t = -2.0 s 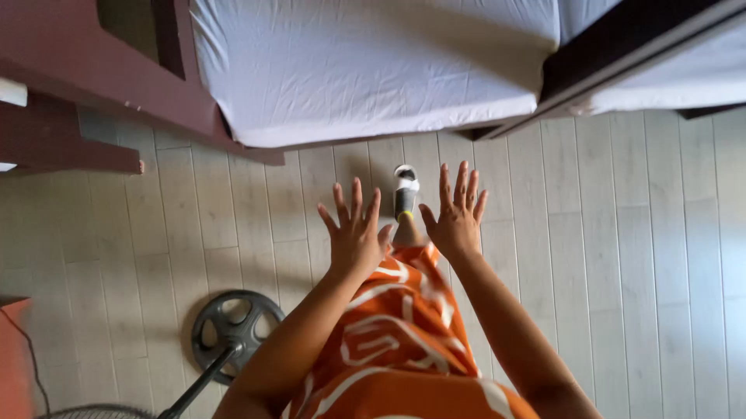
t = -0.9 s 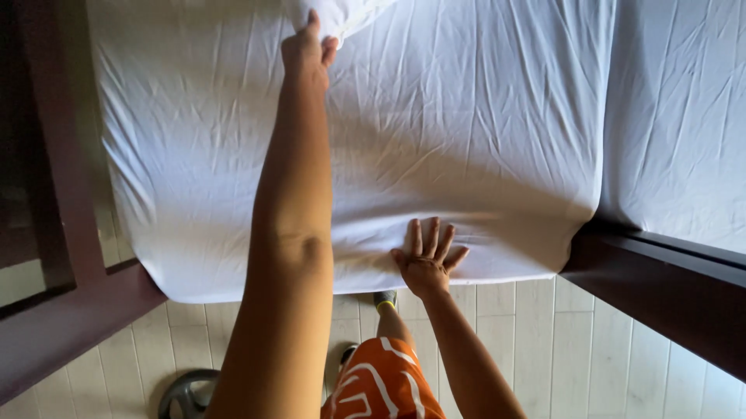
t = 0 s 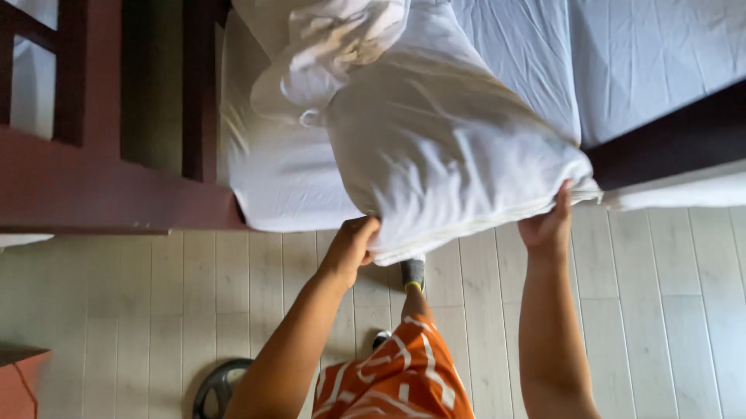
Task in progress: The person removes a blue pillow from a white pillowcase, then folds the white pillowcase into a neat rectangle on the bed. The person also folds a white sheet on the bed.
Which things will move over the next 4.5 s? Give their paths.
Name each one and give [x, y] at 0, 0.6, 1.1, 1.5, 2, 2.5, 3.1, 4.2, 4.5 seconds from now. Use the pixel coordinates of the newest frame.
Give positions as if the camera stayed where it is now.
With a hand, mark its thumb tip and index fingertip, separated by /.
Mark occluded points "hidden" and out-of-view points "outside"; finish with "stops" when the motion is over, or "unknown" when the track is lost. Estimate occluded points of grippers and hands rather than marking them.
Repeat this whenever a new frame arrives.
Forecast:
white zippered pillowcase: [449, 151] [410, 201] [442, 156] [419, 176] [408, 179] [403, 174] [393, 181] [382, 200] [383, 197]
left hand: [376, 220]/[384, 233] [256, 185]/[280, 161] [479, 204]/[462, 155] [463, 221]/[452, 179] [517, 272]/[519, 259] [498, 265]/[493, 259] [484, 234]/[476, 230] [448, 202]/[441, 202] [444, 197]/[437, 196]
right hand: [570, 182]/[544, 156] [522, 273]/[526, 261] [517, 232]/[531, 226] [510, 246]/[520, 243] [499, 246]/[507, 237] [488, 256]/[514, 238] [499, 267]/[506, 271] [484, 240]/[499, 216] [460, 225]/[476, 213]

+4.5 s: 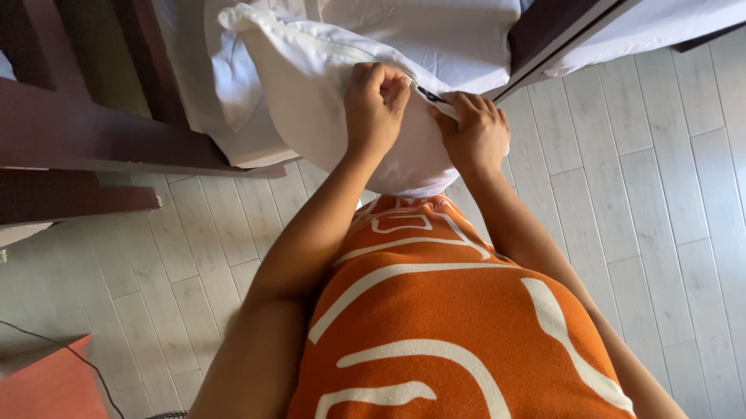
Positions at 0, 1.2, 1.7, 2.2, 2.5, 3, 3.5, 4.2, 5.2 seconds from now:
white zippered pillowcase: [350, 99] [396, 124] [391, 130] [404, 133] [399, 138] [380, 157] [366, 139] [407, 57] [396, 21]
navy blue patterned pillow: [431, 97] [512, 145] [496, 157] [504, 161] [430, 105] [422, 129] [428, 116] [513, 55] [502, 17]
left hand: [407, 79]/[400, 80] [347, 48]/[338, 51] [341, 39]/[333, 40] [376, 55]/[336, 52] [348, 47]/[354, 44] [380, 52]/[376, 61] [351, 45]/[341, 44] [393, 104]/[390, 102] [448, 98]/[445, 75]
right hand: [431, 111]/[444, 96] [448, 103]/[452, 91] [415, 83]/[419, 84] [431, 86]/[437, 90] [438, 89]/[445, 88] [395, 166]/[432, 108] [462, 106]/[474, 97] [629, 21]/[586, 7] [461, 28]/[475, 17]

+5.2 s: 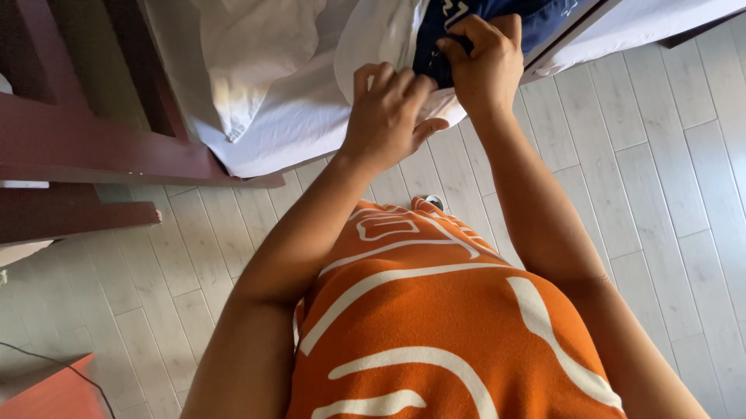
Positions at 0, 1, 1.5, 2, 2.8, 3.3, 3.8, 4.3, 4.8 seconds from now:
white zippered pillowcase: [379, 41] [385, 92] [474, 70] [362, 2] [378, 68] [355, 49] [362, 19] [396, 68] [384, 57]
navy blue patterned pillow: [484, 33] [460, 117] [426, 121] [478, 97] [471, 127] [452, 126] [490, 92] [445, 162] [438, 157]
left hand: [433, 113]/[429, 90] [386, 58]/[374, 36] [425, 14]/[415, 0] [343, 22]/[360, 7] [396, 132]/[403, 105] [403, 67]/[388, 44] outside [397, 119]/[407, 118] [424, 100]/[406, 96]
right hand: [445, 43]/[458, 33] [456, 174]/[463, 188] [424, 203]/[425, 205] [627, 133]/[591, 127] [477, 177]/[480, 131] [463, 192]/[459, 163] [515, 172]/[554, 125] [466, 153]/[487, 133] [450, 175]/[469, 166]

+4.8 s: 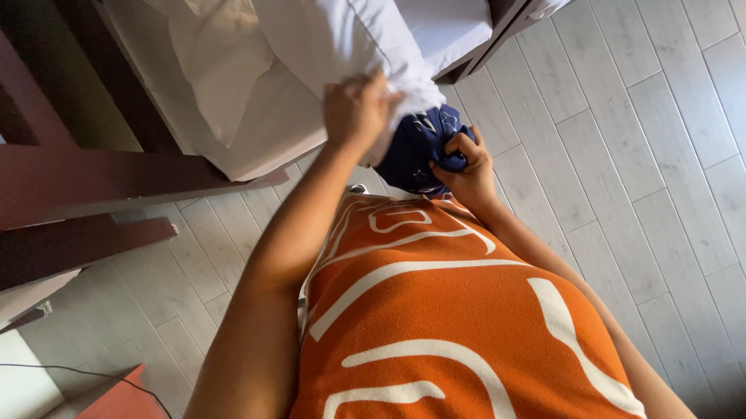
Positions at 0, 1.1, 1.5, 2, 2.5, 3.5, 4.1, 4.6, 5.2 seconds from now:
white zippered pillowcase: [350, 52] [300, 68] [335, 62] [326, 56] [392, 50] [350, 37] [335, 26] [349, 47] [375, 51]
navy blue patterned pillow: [420, 149] [434, 129] [463, 149] [440, 168] [433, 155] [447, 153] [448, 129] [451, 168] [481, 149]
left hand: [398, 91]/[379, 89] [344, 70]/[361, 69] [363, 115]/[387, 112] [364, 131]/[381, 107] [338, 109]/[344, 106] [443, 83]/[437, 28] [344, 38]/[374, 38] [323, 116]/[366, 93] [426, 88]/[403, 71]
right hand: [435, 166]/[452, 154] [443, 189]/[457, 182] [525, 69]/[529, 74] [478, 108]/[480, 113] [473, 119]/[479, 116] [432, 153]/[464, 160] [475, 113]/[487, 119] [491, 91]/[488, 111] [486, 109]/[488, 100]

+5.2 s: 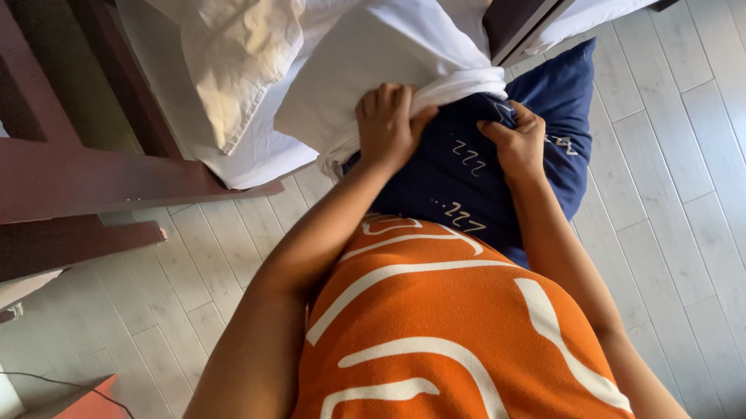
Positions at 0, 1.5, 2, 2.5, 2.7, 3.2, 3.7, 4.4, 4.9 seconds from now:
white zippered pillowcase: [379, 68] [383, 50] [409, 52] [380, 74] [396, 51] [349, 82] [334, 78] [376, 37] [344, 79]
navy blue patterned pillow: [478, 163] [473, 159] [449, 175] [488, 178] [477, 165] [496, 162] [482, 137] [441, 172] [470, 196]
left hand: [427, 104]/[405, 87] [390, 65]/[420, 74] [356, 72]/[363, 68] [452, 131]/[433, 90] [379, 66]/[374, 56] [442, 80]/[439, 50] outside [322, 33]/[328, 21] [399, 89]/[389, 54]
right hand: [483, 125]/[485, 116] [525, 91]/[521, 90] [524, 106]/[486, 102] [471, 120]/[488, 104] [457, 133]/[490, 103] [429, 150]/[449, 123] [451, 135]/[509, 61] [452, 152]/[448, 137] [449, 147]/[460, 147]

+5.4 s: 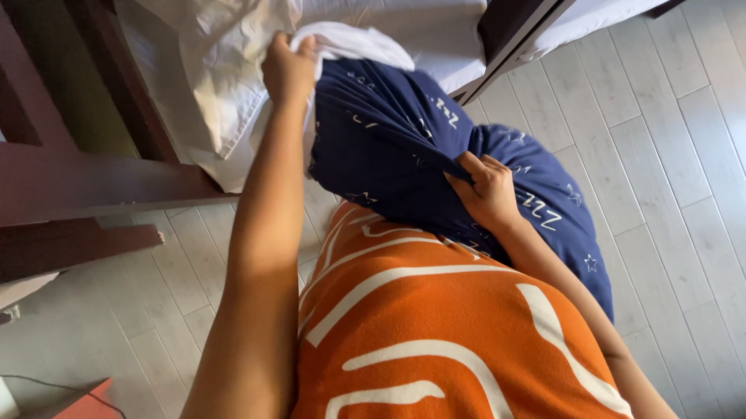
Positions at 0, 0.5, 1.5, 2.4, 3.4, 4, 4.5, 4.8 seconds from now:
white zippered pillowcase: [344, 44] [299, 67] [237, 90] [271, 92] [401, 109] [396, 102] stops
navy blue patterned pillow: [455, 175] [433, 164] [495, 93] [400, 63] [356, 30] stops
left hand: [315, 44]/[296, 43] [267, 61]/[250, 65] [130, 109]/[151, 96] [188, 95]/[208, 66] [368, 107]/[351, 85] [409, 128]/[401, 125] [386, 110]/[394, 121] [400, 118]/[405, 132]
right hand: [450, 175]/[463, 171] [489, 167]/[489, 169] [623, 84]/[604, 68] outside/[413, 3] [483, 103]/[452, 85] [486, 111]/[453, 92] [438, 134]/[467, 90] [420, 138]/[441, 107]

